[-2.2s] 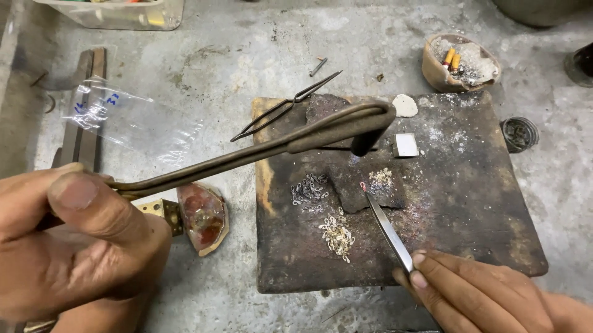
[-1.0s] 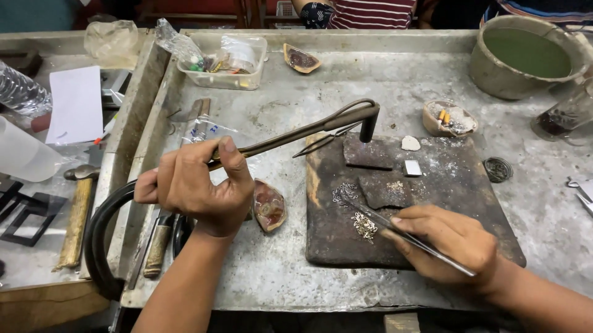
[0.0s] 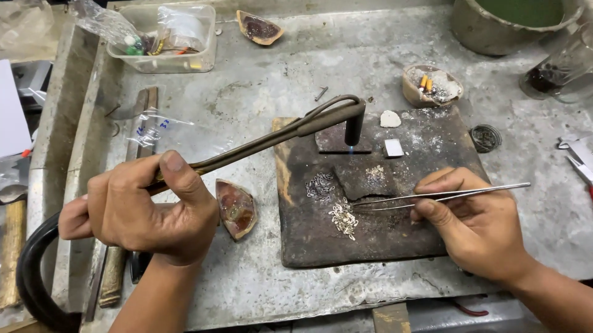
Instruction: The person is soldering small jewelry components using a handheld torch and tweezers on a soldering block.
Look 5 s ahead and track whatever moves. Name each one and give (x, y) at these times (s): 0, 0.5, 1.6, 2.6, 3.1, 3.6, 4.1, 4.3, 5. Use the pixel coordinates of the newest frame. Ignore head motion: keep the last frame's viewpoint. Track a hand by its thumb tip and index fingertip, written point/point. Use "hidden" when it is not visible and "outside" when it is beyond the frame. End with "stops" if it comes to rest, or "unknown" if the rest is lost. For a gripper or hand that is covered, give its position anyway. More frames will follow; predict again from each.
brass gas torch with black hose: (241, 152) (248, 151) (276, 199) (300, 202) (299, 209) (300, 209) (303, 205) stops
long steel tweezers: (441, 196) (444, 193) (454, 169) (480, 174) (468, 174) stops
small metal chain link: hidden (350, 204) hidden hidden (362, 186) stops
left hand: (160, 156)/(169, 169) (166, 159)/(173, 169) (195, 191)/(189, 199) (211, 200)/(195, 191) (218, 204)/(209, 201) (220, 204)/(208, 193) (228, 201)/(211, 194) (226, 200)/(209, 192) (215, 200)/(205, 193)
right hand: (423, 205)/(427, 197) (428, 199)/(431, 192) (434, 174)/(440, 166) (473, 178)/(471, 173) (468, 177)/(467, 174) stops

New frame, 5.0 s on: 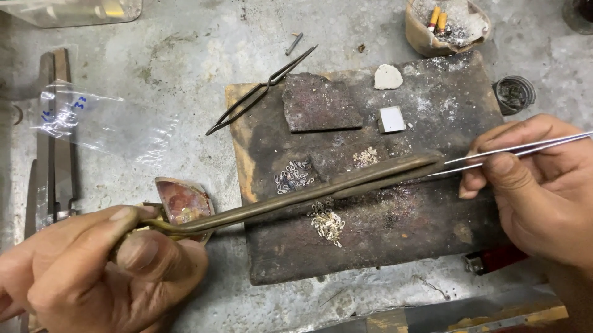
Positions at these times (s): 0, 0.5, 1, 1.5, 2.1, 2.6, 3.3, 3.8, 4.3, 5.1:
brass gas torch with black hose: (264, 207) (261, 204) (258, 208) (214, 203) (214, 195) (242, 201) (261, 214) (262, 212) (264, 214) (255, 212)
long steel tweezers: (496, 154) (496, 153) (507, 146) (521, 91) (522, 93) (512, 116) (497, 124) stops
left hand: (127, 224)/(114, 212) (127, 223)/(114, 212) (97, 238)/(77, 225) (40, 259)/(74, 234) (30, 239)/(84, 223) (75, 243)/(74, 218) (110, 230)/(96, 220) (119, 233)/(103, 224) (117, 221)/(98, 214) (84, 265)/(74, 231)
right hand: (493, 158)/(497, 150) (495, 159)/(497, 150) (505, 146)/(504, 141) (490, 94)/(492, 99) (485, 96)/(486, 100) (492, 118)/(485, 124) (472, 126)/(474, 134) (473, 126)/(471, 131) (473, 124)/(472, 130) (471, 126)/(475, 135)

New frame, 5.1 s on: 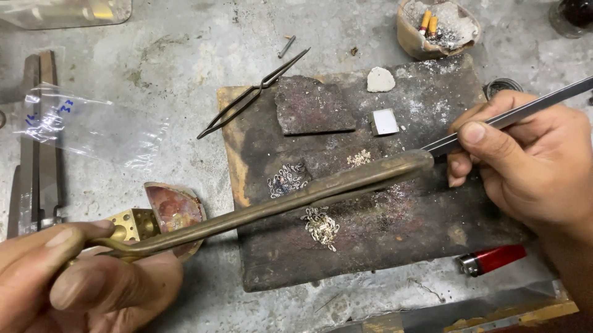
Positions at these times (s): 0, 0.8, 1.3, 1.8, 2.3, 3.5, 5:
brass gas torch with black hose: (248, 216) (190, 192) (242, 201) (262, 215) (262, 210) (242, 206) (211, 202)
long steel tweezers: (491, 125) (522, 149) (485, 127) (480, 125) (480, 125) (477, 125) (402, 232)
left hand: (66, 277)/(57, 240) outside/(25, 238) (79, 225)/(103, 233) (111, 259)/(88, 238) (113, 249)/(96, 228) (55, 265)/(55, 233) (101, 221)/(91, 223)
right hand: (465, 127)/(469, 136) (510, 157)/(524, 150) (469, 129)/(475, 144) (458, 130)/(460, 140) (455, 129)/(460, 137) (456, 130)/(460, 136) (453, 279)/(422, 238)

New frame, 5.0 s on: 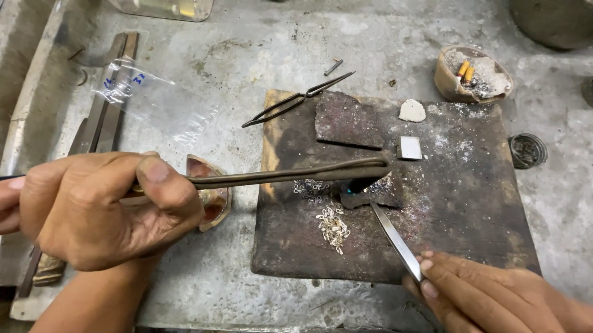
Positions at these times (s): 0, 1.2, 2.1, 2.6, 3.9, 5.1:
brass gas torch with black hose: (250, 179) (260, 174) (264, 184) (262, 180) (267, 182) (268, 182)
left hand: (165, 169)/(152, 171) (129, 166)/(134, 153) (141, 182)/(121, 161) (137, 165)/(137, 161) (128, 178)/(122, 165) (131, 178)/(122, 163)
right hand: (451, 316)/(427, 269) (425, 288)/(428, 259) (429, 293)/(427, 260) (425, 286)/(428, 258) stops

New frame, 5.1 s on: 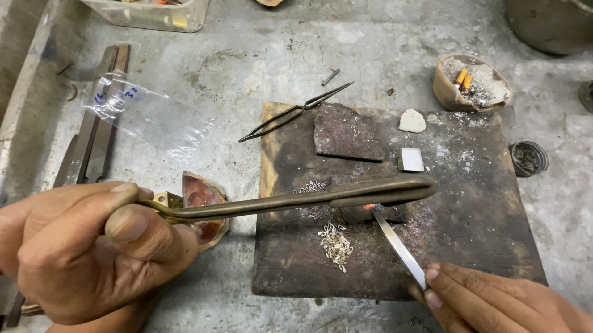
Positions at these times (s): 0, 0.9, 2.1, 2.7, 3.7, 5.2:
brass gas torch with black hose: (269, 203) (262, 197) (222, 157) (249, 187) (272, 218) (279, 214)
long steel tweezers: (410, 262) (409, 260) (410, 259) (417, 263) (423, 269) (420, 266)
left hand: (124, 209)/(115, 191) (117, 193)/(117, 199) (48, 164)/(87, 202) (93, 176)/(129, 225) (136, 221)/(121, 205) (134, 216)/(127, 201)
right hand: (434, 299)/(434, 271) (437, 302)/(435, 270) (437, 305)/(434, 272) (439, 303)/(440, 275) (433, 302)/(441, 281) (439, 302)/(439, 276)

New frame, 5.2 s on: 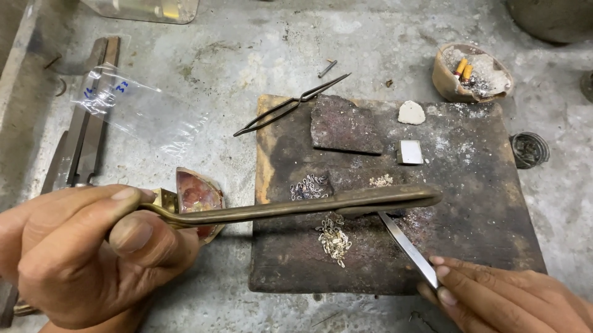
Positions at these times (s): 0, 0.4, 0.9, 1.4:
brass gas torch with black hose: (273, 210) (274, 212) (275, 212) (252, 175)
left hand: (120, 215)/(113, 199) (123, 217)/(113, 200) (118, 217)/(112, 204) (83, 177)/(114, 202)

